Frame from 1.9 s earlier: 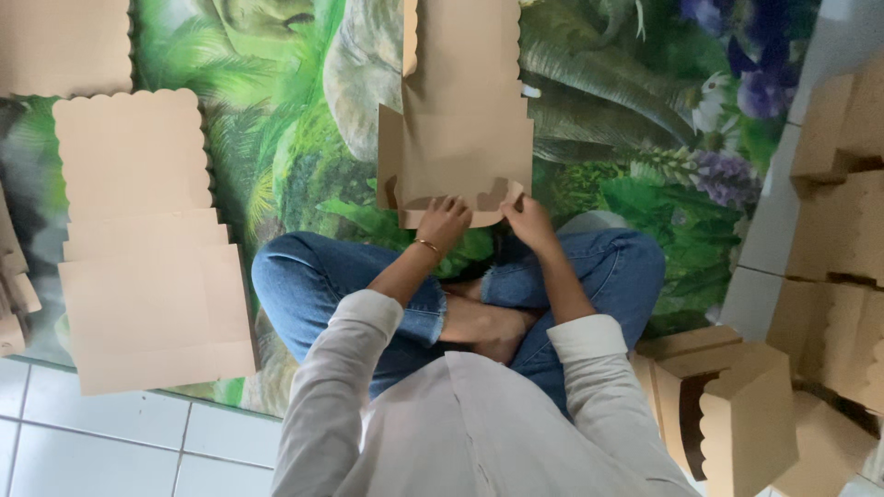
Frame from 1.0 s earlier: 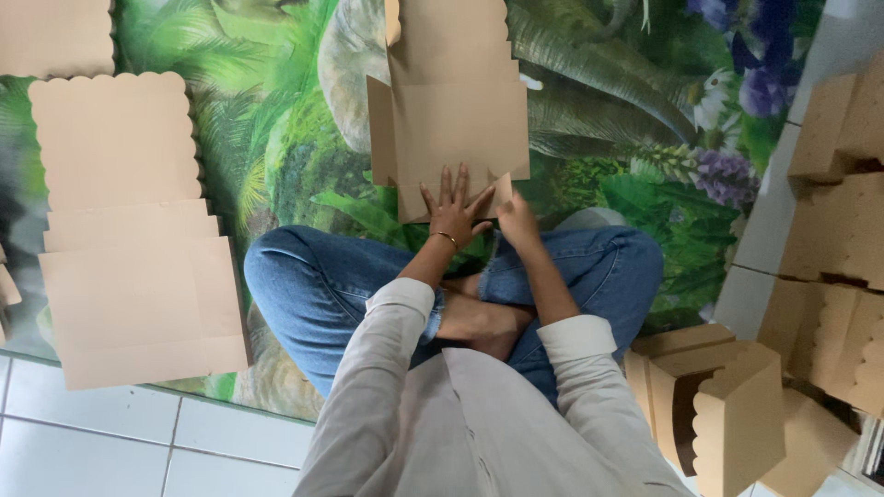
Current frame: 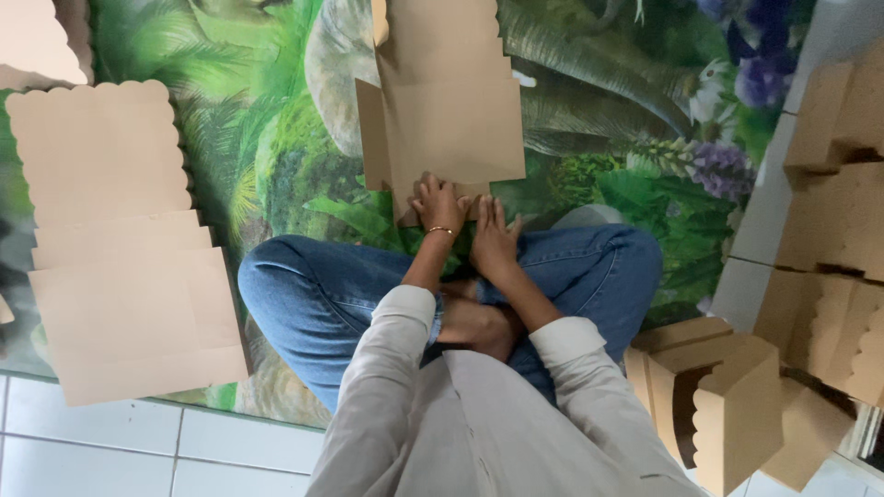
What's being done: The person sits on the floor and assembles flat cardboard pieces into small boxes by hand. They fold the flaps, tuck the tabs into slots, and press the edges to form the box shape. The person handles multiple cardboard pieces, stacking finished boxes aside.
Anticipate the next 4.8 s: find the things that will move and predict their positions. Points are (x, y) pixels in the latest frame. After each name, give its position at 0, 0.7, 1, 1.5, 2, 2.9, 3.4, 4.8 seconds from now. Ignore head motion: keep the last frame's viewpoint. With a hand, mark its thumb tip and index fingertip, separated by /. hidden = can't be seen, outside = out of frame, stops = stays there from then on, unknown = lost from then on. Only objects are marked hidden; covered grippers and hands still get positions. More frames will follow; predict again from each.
brown cardboard box blank with scalloped lid: (443, 91) (443, 81) (451, 102) (461, 116) (457, 114) (428, 119) (428, 121) (419, 129)
left hand: (466, 201)/(451, 194) (410, 223)/(369, 203) (399, 220)/(393, 216) (403, 207)/(396, 197) (478, 237)/(492, 215) (475, 225)/(464, 230) (475, 226)/(461, 234) (420, 230)/(418, 233)
right hand: (481, 242)/(483, 197) (468, 231)/(494, 201) (494, 229)/(497, 224) (498, 217)/(506, 226) (506, 201)/(512, 212) (489, 217)/(491, 216) (489, 219)/(492, 220) (448, 238)/(460, 246)

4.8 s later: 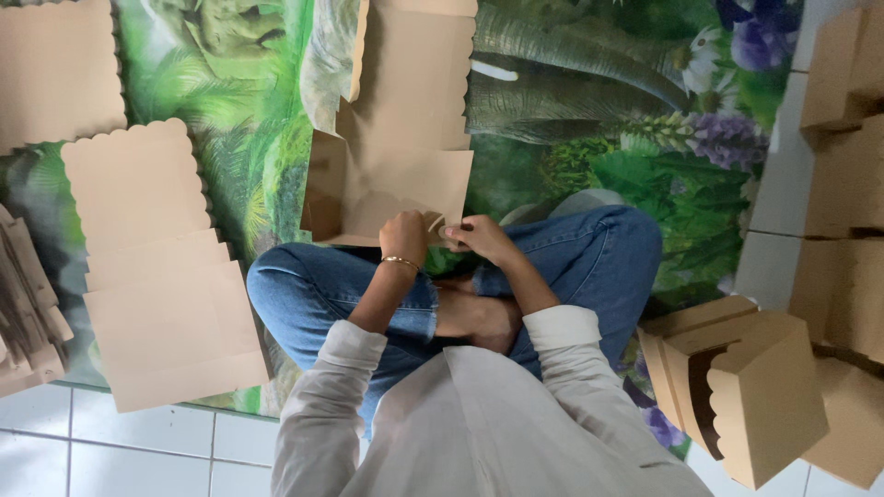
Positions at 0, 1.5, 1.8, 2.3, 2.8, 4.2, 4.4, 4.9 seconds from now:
left hand: (417, 228)/(416, 230) (425, 231)/(415, 231) (432, 228)/(431, 231) (428, 228)/(427, 228) (446, 219)/(430, 226) (421, 225)/(415, 225) (412, 227)/(407, 226) (413, 219)/(414, 223)
right hand: (440, 230)/(453, 238) (450, 231)/(463, 243) (452, 233)/(464, 243) (454, 229)/(461, 243) (457, 215)/(458, 223) (448, 223)/(455, 225) (441, 229)/(450, 229) (439, 230)/(448, 232)

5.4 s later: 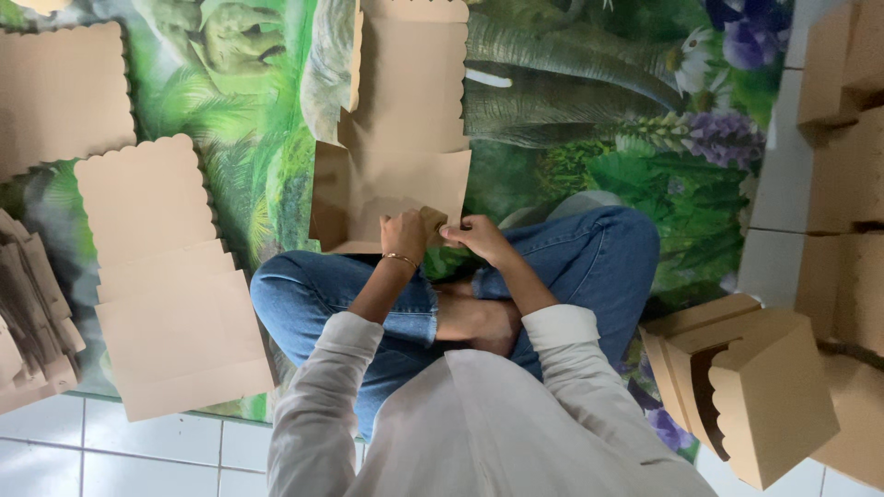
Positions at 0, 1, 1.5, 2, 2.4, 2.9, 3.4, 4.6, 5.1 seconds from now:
left hand: (414, 224)/(418, 228) (446, 210)/(441, 222) (434, 223)/(430, 233) (449, 218)/(447, 232) (452, 221)/(445, 232) (445, 219)/(436, 227) (449, 221)/(442, 225) (472, 268)/(479, 218) (478, 259)/(484, 213)
right hand: (439, 232)/(447, 236) (459, 216)/(459, 217) (457, 223)/(458, 226) (460, 223)/(462, 227) (456, 220)/(459, 224) (467, 221)/(471, 222) (459, 222)/(467, 225) (464, 181)/(478, 170) (480, 162)/(482, 154)

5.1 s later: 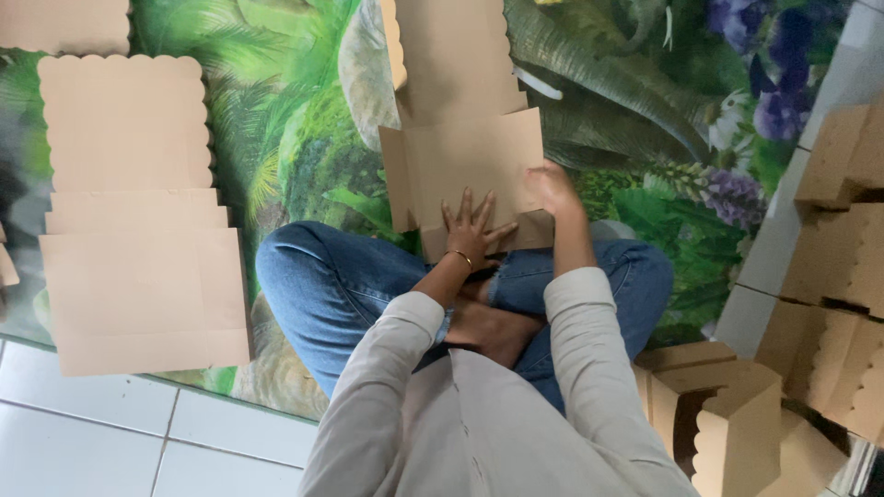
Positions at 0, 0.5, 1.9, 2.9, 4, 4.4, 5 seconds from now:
left hand: (498, 267)/(514, 223) (497, 268)/(516, 222) (491, 262)/(489, 230) (489, 233)/(487, 220) (489, 210)/(481, 225) (478, 228)/(473, 214) (483, 207)/(477, 214)
right hand: (518, 170)/(519, 161) (497, 165)/(500, 151) (455, 166)/(485, 135) (493, 201)/(499, 207) (505, 211)/(506, 206) (491, 211)/(492, 211) (490, 208)/(490, 212)

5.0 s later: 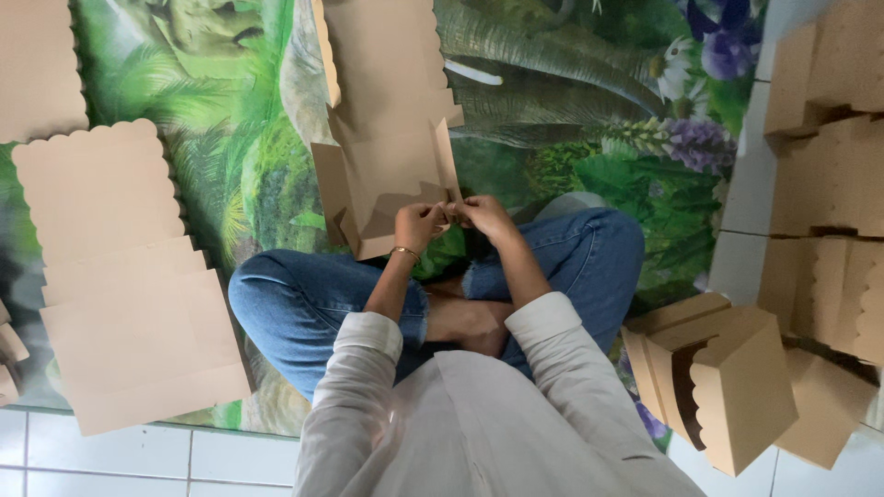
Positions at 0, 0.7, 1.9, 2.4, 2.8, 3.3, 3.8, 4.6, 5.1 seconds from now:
brown cardboard box blank with scalloped lid: (389, 120) (391, 117) (394, 118) (394, 118) (394, 117) (405, 122) (413, 117) stops
left hand: (442, 205)/(439, 212) (446, 210)/(442, 207) (448, 208)/(447, 201) (454, 208)/(451, 199) (433, 197)/(436, 192) (387, 232)/(376, 229) (390, 225)/(384, 226) (385, 228)/(374, 228) (386, 225)/(376, 225)
right hand: (452, 204)/(455, 208) (454, 204)/(457, 207) (459, 208)/(460, 207) (461, 209)/(461, 206) (457, 206)/(466, 210) (401, 243)/(402, 237) (400, 235)/(406, 240) stops

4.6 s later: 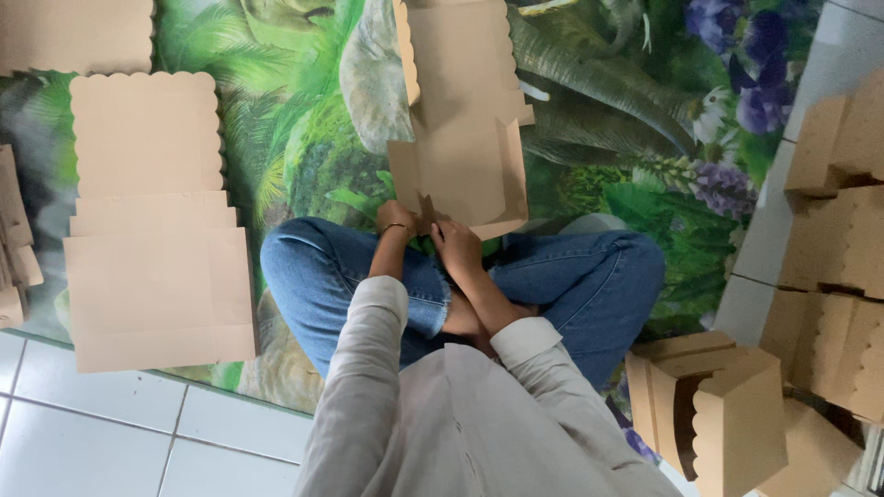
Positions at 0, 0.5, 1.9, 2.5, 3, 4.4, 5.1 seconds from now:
brown cardboard box blank with scalloped lid: (463, 116) (463, 117) (465, 117) (471, 118) (474, 119) stops
left hand: (416, 216)/(405, 214) (416, 214)/(405, 213) (418, 217)/(406, 215) (422, 215)/(409, 214) (422, 216)/(408, 214) (430, 213)/(418, 217) (429, 210)/(424, 216)

